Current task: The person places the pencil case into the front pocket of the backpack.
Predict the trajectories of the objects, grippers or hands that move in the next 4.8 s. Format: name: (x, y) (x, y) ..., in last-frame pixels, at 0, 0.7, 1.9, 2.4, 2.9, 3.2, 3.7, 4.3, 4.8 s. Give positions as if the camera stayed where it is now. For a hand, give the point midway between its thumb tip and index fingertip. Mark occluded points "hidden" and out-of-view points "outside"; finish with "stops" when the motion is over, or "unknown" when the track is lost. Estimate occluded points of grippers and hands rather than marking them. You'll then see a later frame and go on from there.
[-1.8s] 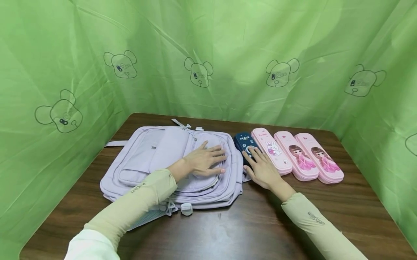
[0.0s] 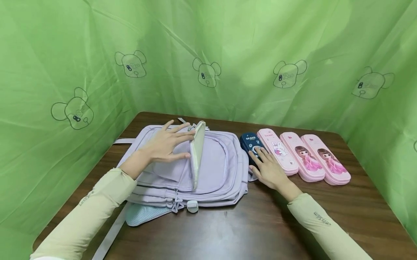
navy astronaut pencil case: (255, 151) (255, 151) (255, 151) (257, 155) (245, 151) (233, 158) (219, 165) (208, 173) (212, 174)
left hand: (191, 147) (175, 155) (176, 158) (174, 157) (166, 155) (164, 153) (156, 151) (155, 149) unknown
right hand: (249, 160) (249, 161) (252, 164) (253, 164) (248, 159) (236, 166) (224, 174) (211, 182) (227, 179)

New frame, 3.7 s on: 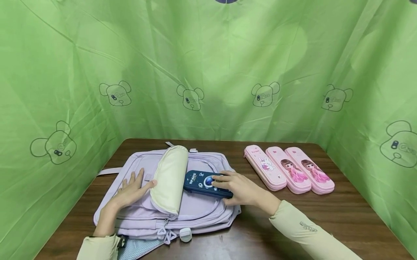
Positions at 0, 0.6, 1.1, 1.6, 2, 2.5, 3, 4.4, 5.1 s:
navy astronaut pencil case: (210, 184) (200, 195) (204, 194) (191, 197) (191, 197) (187, 197) stops
pink unicorn pencil case: (265, 167) (265, 167) (265, 167) (265, 167) (265, 167) (265, 167) (265, 167) (260, 168) (243, 159)
right hand: (216, 193) (203, 203) (219, 198) (197, 200) (203, 195) (190, 194) (199, 188) (262, 178) (250, 168)

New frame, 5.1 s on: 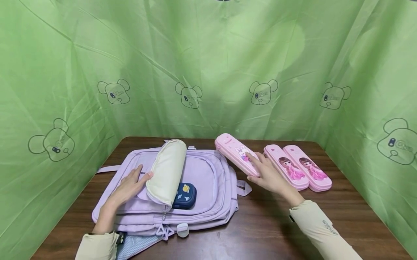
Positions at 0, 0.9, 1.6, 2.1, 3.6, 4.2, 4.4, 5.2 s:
pink unicorn pencil case: (240, 156) (216, 173) (205, 173) (207, 174) (194, 175) (190, 173) stops
right hand: (247, 166) (229, 178) (219, 180) (225, 174) (202, 176) (192, 175) (192, 175) (256, 156)

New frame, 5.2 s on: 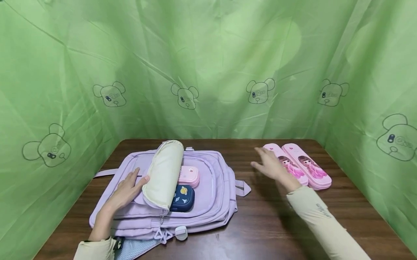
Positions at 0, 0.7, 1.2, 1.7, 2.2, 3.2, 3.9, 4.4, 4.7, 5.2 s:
pink princess pencil case: (285, 165) (274, 167) (268, 159) (219, 167) (208, 169) (201, 179) (197, 180) (193, 180) (189, 181) (184, 188)
left hand: (139, 174) (139, 174) (139, 174) (139, 173) (139, 173) (135, 169) (131, 168) (129, 167) (131, 167) (137, 170)
right hand: (253, 155) (273, 167) (272, 164) (230, 172) (220, 178) (213, 188) (209, 188) (203, 189) (198, 190) (186, 198)

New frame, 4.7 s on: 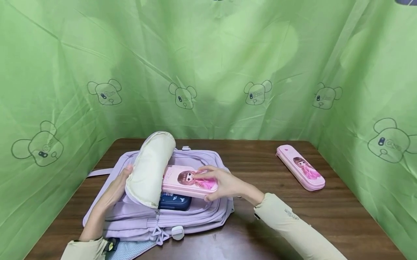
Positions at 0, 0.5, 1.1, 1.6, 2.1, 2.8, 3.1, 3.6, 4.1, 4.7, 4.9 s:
pink princess pencil case: (187, 181) (182, 189) (186, 190) (183, 193) (183, 193) stops
right hand: (196, 191) (184, 199) (202, 193) (194, 196) (193, 196) (193, 199) (193, 196) (203, 188) (261, 165) (304, 166) (308, 170)

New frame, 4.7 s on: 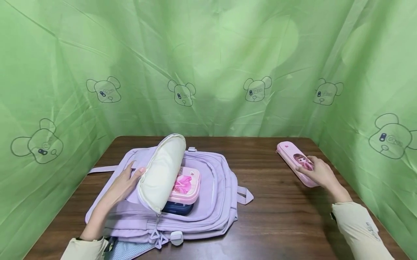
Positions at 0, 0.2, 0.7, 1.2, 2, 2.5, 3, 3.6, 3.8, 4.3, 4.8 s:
pink princess pencil case: (300, 163) (300, 163) (299, 162) (298, 156) (262, 147) (233, 161) (218, 169) (209, 167) (207, 166) (200, 166) (196, 166)
right hand: (304, 163) (308, 167) (308, 173) (309, 165) (276, 155) (247, 167) (233, 174) (224, 171) (221, 170) (212, 170) (205, 169)

